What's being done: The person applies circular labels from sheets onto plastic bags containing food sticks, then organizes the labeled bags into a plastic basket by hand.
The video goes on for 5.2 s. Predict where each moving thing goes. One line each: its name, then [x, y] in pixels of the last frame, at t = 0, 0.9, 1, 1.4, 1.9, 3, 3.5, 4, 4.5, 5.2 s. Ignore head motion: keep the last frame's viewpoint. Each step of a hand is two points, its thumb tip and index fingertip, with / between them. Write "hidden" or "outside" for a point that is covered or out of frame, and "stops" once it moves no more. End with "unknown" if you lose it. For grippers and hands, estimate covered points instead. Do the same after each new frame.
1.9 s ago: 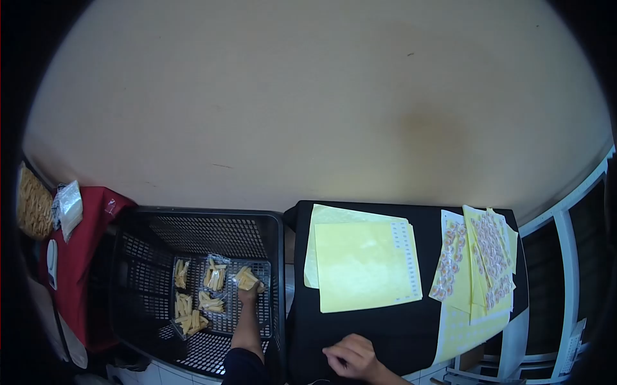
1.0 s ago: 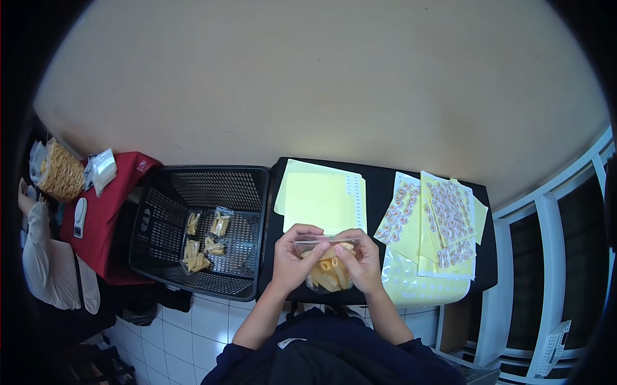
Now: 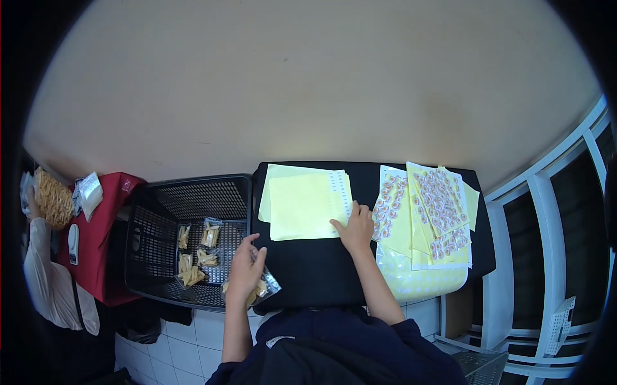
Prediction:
clear bag of food sticks: [256, 287] [276, 251] [273, 246] [272, 244] [270, 247] [257, 248] [268, 253] [235, 285] [280, 297] [280, 298]
yellow sheet with narrow strip of labels: [309, 205] [394, 187] [391, 190] [389, 203] stops
yellow sheet with wide strip of labels: hidden [311, 201] [309, 198] [314, 184] [315, 191] [299, 178] [311, 200] stops
yellow sheet with white labels: hidden hidden [339, 223] [330, 211] [322, 218] [322, 201] [420, 205] [319, 255] [312, 252] [311, 251]
left hand: [262, 251]/[257, 238] [320, 234]/[315, 225] [316, 226]/[310, 223] [297, 209]/[290, 211] [294, 208]/[287, 215] [283, 210]/[279, 212] [316, 238]/[309, 220] [250, 239]/[239, 225] [331, 284]/[323, 259] [331, 285]/[324, 259]
right hand: [336, 221]/[357, 202] [425, 218]/[439, 216] [409, 217]/[421, 208] [342, 228]/[357, 212] [353, 224]/[366, 208] [344, 220]/[361, 203] [436, 249]/[442, 243] [356, 267]/[367, 248] [337, 280]/[353, 263] [343, 276]/[348, 270]

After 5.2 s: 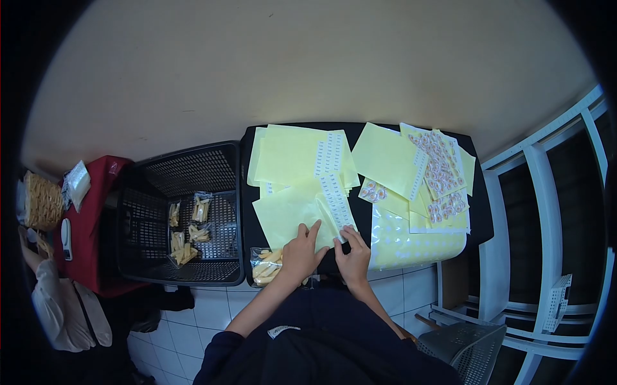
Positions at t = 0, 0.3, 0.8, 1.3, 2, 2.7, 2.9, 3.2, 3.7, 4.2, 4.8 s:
clear bag of food sticks: [273, 267] [273, 266] [272, 270] [282, 277] [295, 246] [349, 219] [359, 217] [358, 217] [360, 217] [353, 224] [310, 223]
yellow sheet with narrow strip of labels: [389, 160] [389, 160] [391, 158] [422, 155] [308, 154] stops
yellow sheet with white labels: [304, 212] [304, 212] [310, 222] [311, 224] [312, 215] stops
small white label: hidden hidden hidden hidden hidden [374, 208] [351, 206] [350, 201] [344, 206] hidden hidden
left hand: [326, 250]/[318, 222] [325, 250]/[317, 222] [319, 250]/[317, 231] [306, 253]/[304, 230] [285, 213]/[282, 192] [334, 202]/[339, 196] [344, 204]/[349, 201] [342, 205]/[350, 203] [341, 210]/[344, 211] [334, 208]/[332, 212] [290, 195]/[296, 201]
right hand: [338, 240]/[344, 234] [339, 240]/[342, 236] [400, 188]/[435, 182] [425, 181]/[461, 177] [330, 173]/[369, 163] [376, 211]/[384, 202] [359, 208]/[360, 205] [359, 203]/[361, 198] [349, 209]/[360, 202] [355, 215]/[373, 205] [370, 195]/[375, 201]

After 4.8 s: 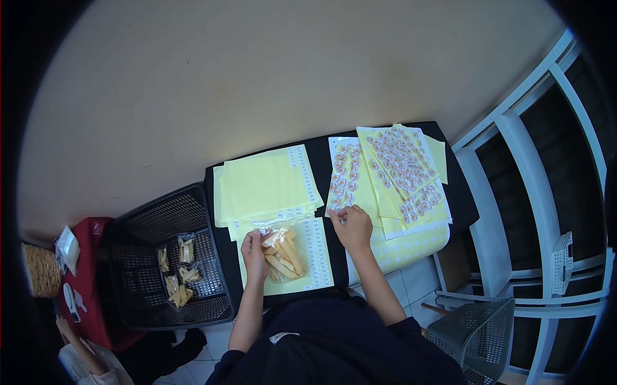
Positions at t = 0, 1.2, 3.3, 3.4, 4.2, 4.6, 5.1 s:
clear bag of food sticks: [281, 253] [283, 248] [474, 345] [458, 342] hidden hidden hidden
round pink sticker: [336, 214] [283, 252] hidden hidden hidden hidden hidden
left hand: [256, 231]/[263, 234] [271, 238]/[261, 217] [362, 257]/[358, 243] [365, 259]/[360, 245] [238, 281]/[238, 280] [196, 281]/[198, 282] [201, 282]/[188, 288]
right hand: [334, 213]/[341, 217] [288, 250]/[289, 244] [479, 342]/[475, 344] [460, 345]/[458, 344] [399, 256]/[403, 248] [314, 244]/[316, 234] [311, 245]/[312, 238]

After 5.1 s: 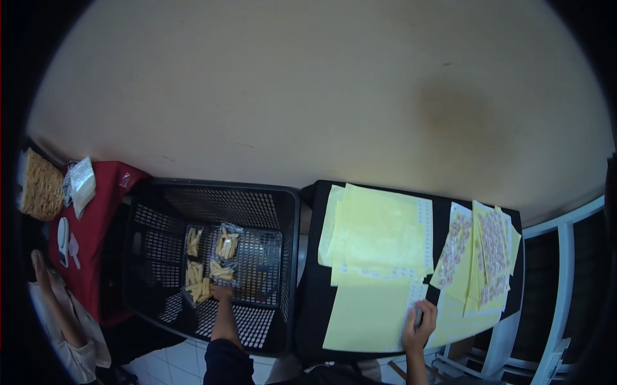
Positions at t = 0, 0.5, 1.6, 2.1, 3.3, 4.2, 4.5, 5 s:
clear bag of food sticks: [223, 272] [227, 273] [420, 361] [399, 374] [354, 370] [419, 350] [444, 331] [467, 322]
left hand: [232, 284]/[213, 283] [229, 270]/[226, 275] [424, 344]/[409, 320] [373, 340]/[373, 313] [359, 333]/[373, 321] [407, 319]/[405, 308] [427, 317]/[433, 306] [442, 321]/[448, 305]
right hand: [415, 312]/[419, 306] [415, 314]/[418, 307] [440, 324]/[445, 311] [423, 339]/[424, 314] [395, 348]/[409, 343] [421, 348]/[435, 334] [459, 329]/[466, 321] [458, 320]/[459, 317]

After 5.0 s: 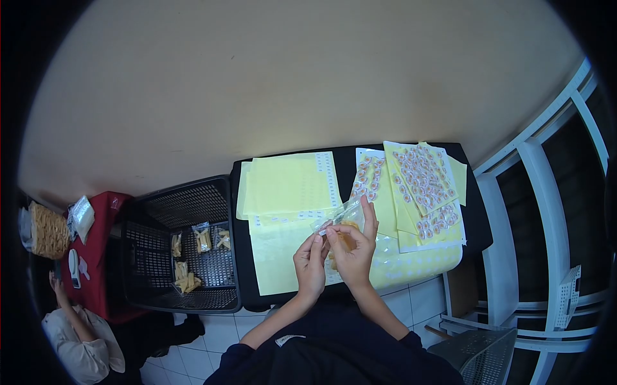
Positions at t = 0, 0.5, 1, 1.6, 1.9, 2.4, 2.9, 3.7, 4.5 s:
clear bag of food sticks: [339, 234] [328, 253] [300, 259] [300, 256] [289, 251] [280, 259] [279, 259] [270, 260] [289, 255]
small white label: [323, 232] [308, 247] hidden hidden hidden hidden hidden hidden hidden
round pink sticker: hidden hidden [359, 218] [356, 227] [338, 233] [286, 260] [282, 258] [273, 265] [293, 258]
left hand: [317, 237]/[326, 224] [306, 246]/[312, 244] [273, 242]/[279, 240] [291, 252]/[280, 236] [275, 248]/[269, 233] [270, 251]/[266, 233] [269, 251]/[267, 234] [275, 269]/[256, 243] [286, 252]/[282, 244]
right hand: [328, 233]/[333, 231] [324, 242]/[338, 233] [361, 222]/[364, 214] [361, 225]/[365, 223] [341, 235]/[345, 235] [290, 256]/[275, 240] [285, 256]/[272, 233] [276, 259]/[289, 223] [292, 262]/[307, 225]

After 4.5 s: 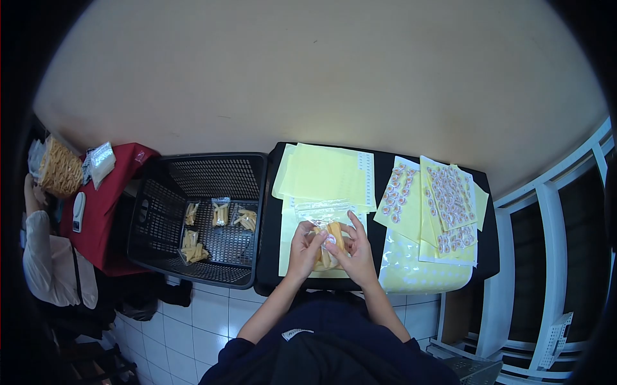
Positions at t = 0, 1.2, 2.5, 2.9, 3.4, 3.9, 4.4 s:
clear bag of food sticks: [326, 237] [349, 234] [367, 237] [370, 237] [363, 236] [358, 231] [376, 267]
small white label: hidden hidden hidden hidden hidden [342, 218] [360, 245]
round pink sticker: [329, 241] [351, 236] [370, 240] [373, 241] [366, 238] [366, 240] [375, 279]
left hand: [324, 234]/[320, 226] [344, 238]/[342, 214] [364, 245]/[361, 222] [366, 244]/[363, 222] [361, 244]/[358, 222] [351, 236]/[353, 218] [371, 277]/[376, 252]
right hand: [329, 244]/[349, 212] [357, 233]/[380, 211] [373, 244]/[392, 228] [377, 242]/[390, 226] [372, 238]/[386, 224] [368, 248]/[381, 233] [385, 279]/[407, 261]

